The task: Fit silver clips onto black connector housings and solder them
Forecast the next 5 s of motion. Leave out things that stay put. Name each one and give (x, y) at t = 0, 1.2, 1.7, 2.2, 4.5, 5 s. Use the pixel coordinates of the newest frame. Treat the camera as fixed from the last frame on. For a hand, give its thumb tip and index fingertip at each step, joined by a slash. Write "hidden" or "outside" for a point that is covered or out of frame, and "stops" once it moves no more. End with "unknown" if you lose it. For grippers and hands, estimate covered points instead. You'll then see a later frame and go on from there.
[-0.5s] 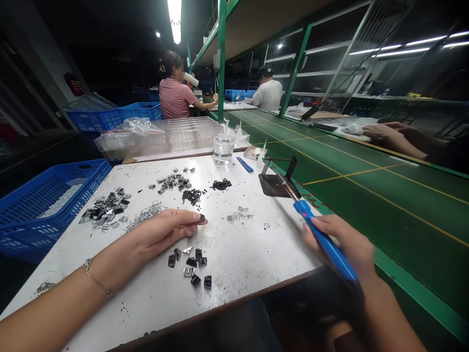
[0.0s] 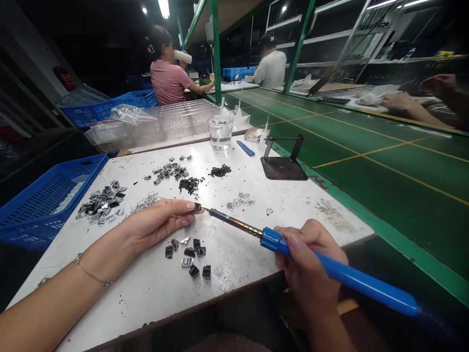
blue soldering iron: (308, 256) (301, 255) (300, 214) (300, 190) (304, 197) (304, 197)
black and silver connector housing: (198, 207) (201, 213) (200, 213) (204, 217) hidden (273, 213)
left hand: (193, 208)/(195, 207) (198, 214)/(199, 216) (199, 213)/(200, 217) (206, 218)/(203, 221) (194, 169)/(189, 187) (236, 198)/(239, 196)

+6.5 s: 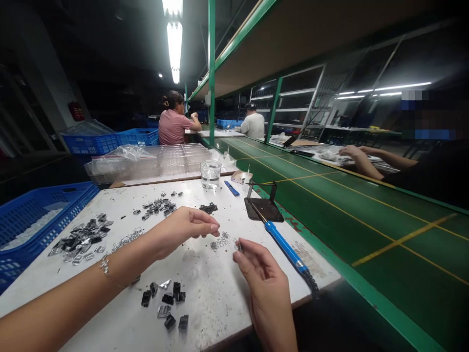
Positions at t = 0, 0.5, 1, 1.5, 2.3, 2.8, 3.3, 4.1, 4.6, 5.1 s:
black and silver connector housing: (239, 245) (204, 260) (187, 267) (189, 266) (185, 277) (192, 270) (188, 275) (192, 275) stops
left hand: (221, 227)/(219, 228) (189, 251)/(194, 248) (179, 263)/(183, 260) (184, 270)/(184, 266) (183, 278)/(180, 279) (188, 271)/(192, 269) (181, 280)/(185, 280) (186, 281)/(187, 285) (183, 279)/(189, 279) (187, 281)/(191, 284)
right hand: (237, 252)/(239, 241) (203, 267)/(202, 255) (191, 267)/(189, 258) (190, 271)/(197, 266) (184, 277)/(191, 277) (194, 274)/(200, 266) (190, 279)/(189, 270) (191, 280)/(194, 270) (193, 282)/(194, 273) (195, 278)/(198, 270)

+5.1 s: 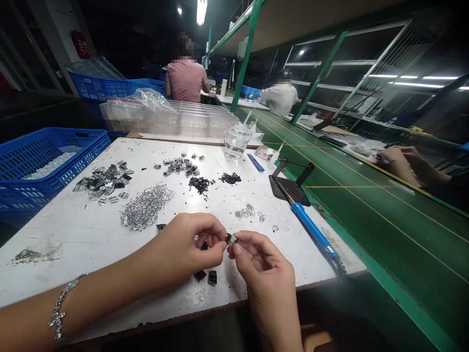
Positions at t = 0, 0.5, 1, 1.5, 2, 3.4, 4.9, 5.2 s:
blue soldering iron: (307, 222) (307, 222) (307, 222) (307, 222) (331, 233) (285, 275) (285, 283) (288, 284)
black and silver connector housing: (231, 240) (229, 241) (230, 240) (218, 217) (205, 208) (207, 212) stops
left hand: (224, 245)/(227, 248) (220, 247)/(224, 251) (221, 247)/(231, 238) (221, 211)/(224, 216) (204, 203)/(207, 206) (209, 207)/(209, 212) (208, 210)/(206, 217) (209, 209)/(207, 216)
right hand: (233, 243)/(235, 236) (231, 244)/(233, 238) (232, 245)/(234, 240) (320, 225)/(318, 208) (321, 226)/(318, 218) (271, 259)/(281, 275) (270, 266)/(275, 274) (276, 269)/(282, 278)

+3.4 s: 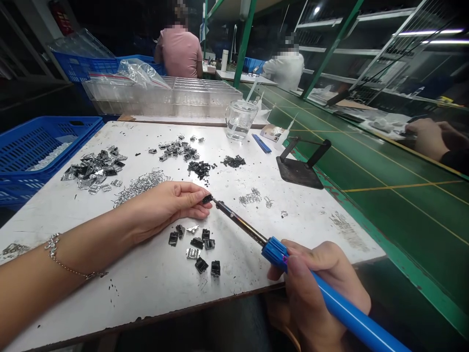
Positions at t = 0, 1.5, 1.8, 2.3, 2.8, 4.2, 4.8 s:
blue soldering iron: (304, 276) (302, 282) (306, 283) hidden hidden (320, 206) (320, 206)
black and silver connector housing: (207, 198) (209, 202) (209, 202) (209, 202) (209, 203) (229, 225) (235, 225)
left hand: (210, 193)/(210, 199) (209, 196)/(207, 204) (210, 196)/(208, 204) (212, 196)/(208, 205) (212, 196)/(210, 202) (224, 233)/(243, 216) (226, 230)/(230, 226)
right hand: (283, 251)/(296, 270) (282, 259)/(288, 268) (289, 263)/(297, 274) unknown

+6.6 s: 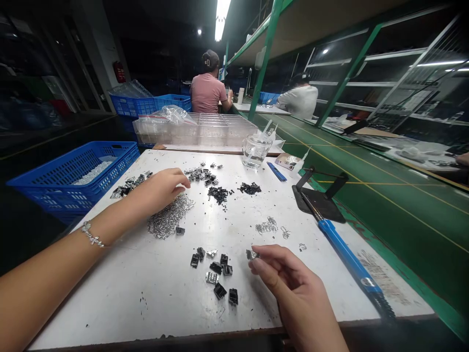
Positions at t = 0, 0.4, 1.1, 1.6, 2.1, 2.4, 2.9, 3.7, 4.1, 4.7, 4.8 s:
small silver clip: hidden hidden hidden (188, 194) (226, 221) (237, 241) (243, 241) (242, 248) (242, 252) hidden hidden
left hand: (185, 188)/(188, 191) (193, 199)/(193, 204) (189, 191)/(194, 193) (188, 194)/(188, 195) (221, 228)/(219, 229) (239, 246)/(237, 242) (245, 240)/(246, 237) (247, 252)/(241, 246) (243, 255)/(236, 252) (246, 254)/(249, 254) (245, 256)/(252, 256)
right hand: (254, 261)/(253, 252) (253, 261)/(252, 253) (254, 259)/(252, 252) (253, 260)/(252, 253) (255, 252)/(252, 251) (257, 251)/(255, 248) (255, 253)/(250, 247) (247, 260)/(245, 255) (248, 262)/(246, 260) (253, 258)/(249, 254) (255, 255)/(249, 253)

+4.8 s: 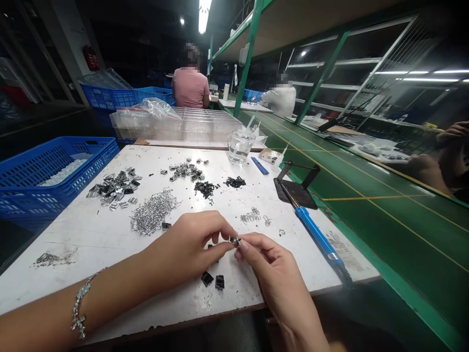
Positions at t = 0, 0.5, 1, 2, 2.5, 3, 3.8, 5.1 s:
blue soldering iron: (311, 227) (311, 227) (345, 246) (313, 268) (326, 276) (323, 251) (320, 226) (320, 226)
black and silver connector housing: (236, 242) (223, 222) (212, 212) (215, 217) (215, 217) (216, 221) (228, 233) (192, 179)
left hand: (230, 243)/(236, 242) (227, 228)/(224, 229) (215, 207)/(212, 221) (217, 214)/(214, 225) (218, 214)/(216, 226) (222, 225)/(218, 224) (225, 238)/(229, 231) (201, 184)/(195, 182)
right hand: (240, 241)/(234, 240) (320, 228)/(314, 207) (330, 238)/(347, 235) (285, 246)/(299, 264) (308, 253)/(317, 268) unknown

